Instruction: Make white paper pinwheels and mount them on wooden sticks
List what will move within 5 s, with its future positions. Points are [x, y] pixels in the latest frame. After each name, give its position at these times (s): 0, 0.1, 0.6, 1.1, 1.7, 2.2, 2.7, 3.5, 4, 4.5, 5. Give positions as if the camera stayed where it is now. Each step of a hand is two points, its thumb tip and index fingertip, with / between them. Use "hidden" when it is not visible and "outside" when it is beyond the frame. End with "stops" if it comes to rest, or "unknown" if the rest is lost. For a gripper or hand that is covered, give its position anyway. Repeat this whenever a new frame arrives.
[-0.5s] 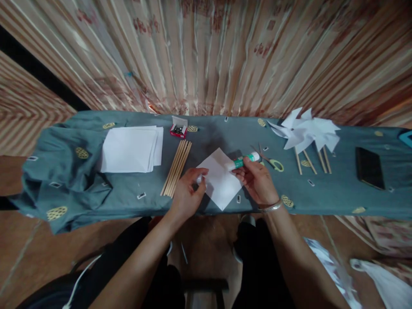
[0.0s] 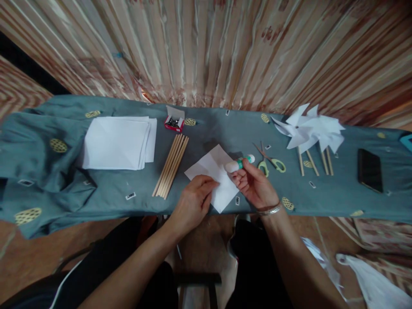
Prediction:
green and white glue stick: [240, 164] [240, 164] [220, 170] [207, 164] [209, 166] [242, 171] [244, 167] [235, 171] [235, 170] [235, 168] [232, 165]
left hand: [210, 192]/[222, 188] [213, 192]/[222, 187] [214, 176]/[211, 167] [199, 164]/[198, 161] [203, 166]/[202, 161] [205, 185]/[216, 178] [215, 192]/[219, 185] [191, 172]/[201, 160] [192, 167]/[201, 154] [223, 202]/[225, 185] [223, 202]/[225, 185]
right hand: [241, 158]/[237, 164] [241, 159]/[237, 164] [223, 171]/[220, 167] [221, 171]/[217, 174] [224, 169]/[216, 171] [235, 173]/[239, 167] [235, 170]/[242, 164] [225, 173]/[232, 169] [224, 173]/[232, 165] [222, 172]/[230, 166] [219, 170]/[226, 167]

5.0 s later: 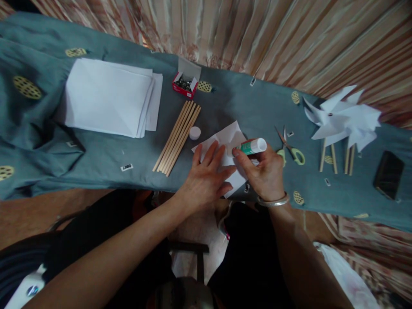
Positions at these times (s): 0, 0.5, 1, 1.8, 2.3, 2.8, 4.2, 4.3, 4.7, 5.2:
green and white glue stick: [250, 148] [247, 147] [243, 151] [245, 157] [250, 157] [253, 156] [247, 151] [247, 151] [266, 145] [270, 144]
left hand: [230, 187]/[235, 169] [230, 187]/[235, 169] [231, 186]/[233, 171] [231, 188]/[234, 170] [230, 187]/[236, 168] [229, 187]/[235, 169] [231, 188]/[236, 168] [231, 188]/[237, 168] [229, 187]/[234, 170] [206, 151]/[213, 132]
right hand: [235, 151]/[241, 149] [232, 151]/[238, 150] [229, 155]/[234, 153] [232, 163]/[236, 156] [236, 163]/[240, 157] [237, 162]/[241, 155] [233, 156]/[237, 152] [232, 157]/[236, 152] [262, 143]/[254, 150] [275, 140]/[260, 142]

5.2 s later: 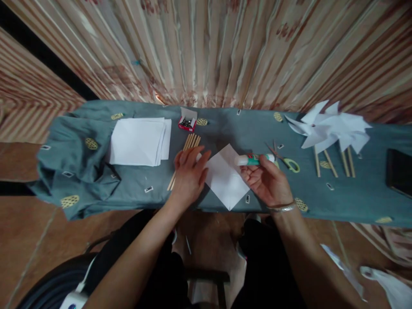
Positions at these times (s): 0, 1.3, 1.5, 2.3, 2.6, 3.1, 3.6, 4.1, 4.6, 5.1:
green and white glue stick: [256, 160] [237, 169] [236, 171] [222, 177] [175, 152] [170, 154] [171, 157] stops
white glue stick cap: [199, 157] [213, 167] [215, 170] [205, 180] [162, 161] [162, 163] [163, 168] stops
left hand: [208, 170]/[212, 155] [220, 172]/[214, 162] [221, 175]/[216, 164] [217, 185]/[213, 175] [175, 160]/[170, 154] [170, 165]/[163, 153] [220, 200]/[225, 188] [222, 196]/[223, 188] [221, 190]/[222, 187] [224, 187]/[225, 181]
right hand: [258, 156]/[249, 159] [246, 169]/[241, 164] [244, 172]/[240, 167] [230, 177]/[225, 171] [236, 173]/[230, 165] [247, 175]/[241, 169] [243, 184]/[233, 175] [244, 182]/[234, 175] [235, 189]/[234, 181] [231, 183]/[231, 185]

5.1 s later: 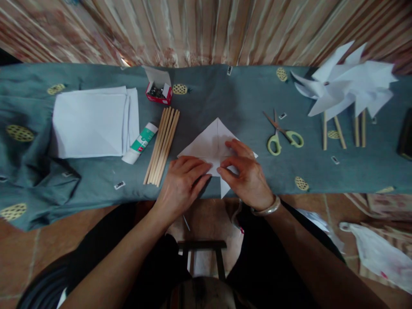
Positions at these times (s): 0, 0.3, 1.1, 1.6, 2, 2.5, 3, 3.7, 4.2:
white paper square with diagonal cuts: [218, 157] [218, 157] [218, 157] [218, 156] [219, 156] [219, 157] [218, 157] [212, 165] [213, 168]
left hand: [210, 176]/[212, 167] [209, 175]/[212, 172] [209, 175]/[213, 172] [209, 175]/[213, 172] [208, 176]/[212, 171] [208, 176]/[211, 172] [207, 176]/[212, 172] [194, 175]/[204, 165] [217, 197]/[219, 192]
right hand: [220, 168]/[220, 171] [220, 167]/[220, 170] [220, 168]/[219, 169] [219, 170]/[211, 165] [223, 169]/[211, 164] [222, 157]/[219, 146] [220, 155]/[220, 138] [236, 162]/[233, 148] [239, 171]/[231, 163]

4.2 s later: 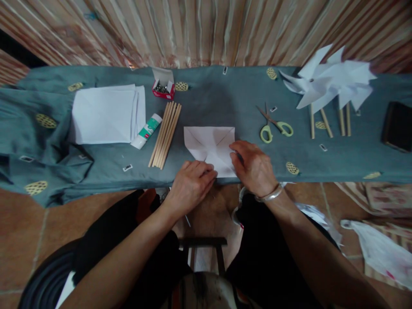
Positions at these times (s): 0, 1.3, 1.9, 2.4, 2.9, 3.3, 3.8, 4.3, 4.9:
right hand: [234, 155]/[227, 149] [216, 157]/[214, 159] [215, 156]/[214, 159] [215, 157]/[214, 158] [215, 157]/[209, 156] [217, 161]/[207, 158] [217, 165]/[205, 159] [215, 162]/[205, 159] [233, 141]/[225, 128]

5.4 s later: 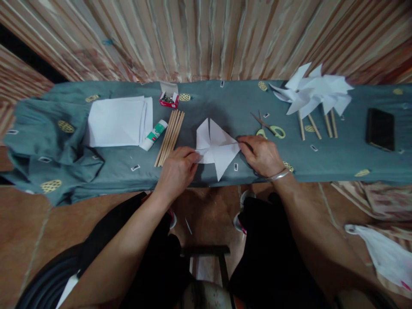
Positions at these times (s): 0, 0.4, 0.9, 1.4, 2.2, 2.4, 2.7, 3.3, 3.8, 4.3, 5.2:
left hand: [195, 162]/[201, 158] [209, 162]/[213, 155] [218, 168]/[216, 168] [209, 174]/[210, 174] [215, 176]/[220, 168] [215, 175]/[220, 169] [216, 174]/[219, 168] [215, 174]/[219, 169] [216, 174]/[219, 169] [216, 174]/[219, 169] [202, 162]/[207, 156]
right hand: [240, 145]/[235, 143] [244, 151]/[241, 154] [248, 152]/[237, 149] [228, 166]/[226, 166] [225, 160]/[224, 163] [224, 160]/[223, 163] [225, 161]/[223, 161] [224, 160]/[218, 156] [222, 160]/[217, 156] [223, 160]/[215, 155] [223, 166]/[210, 158]

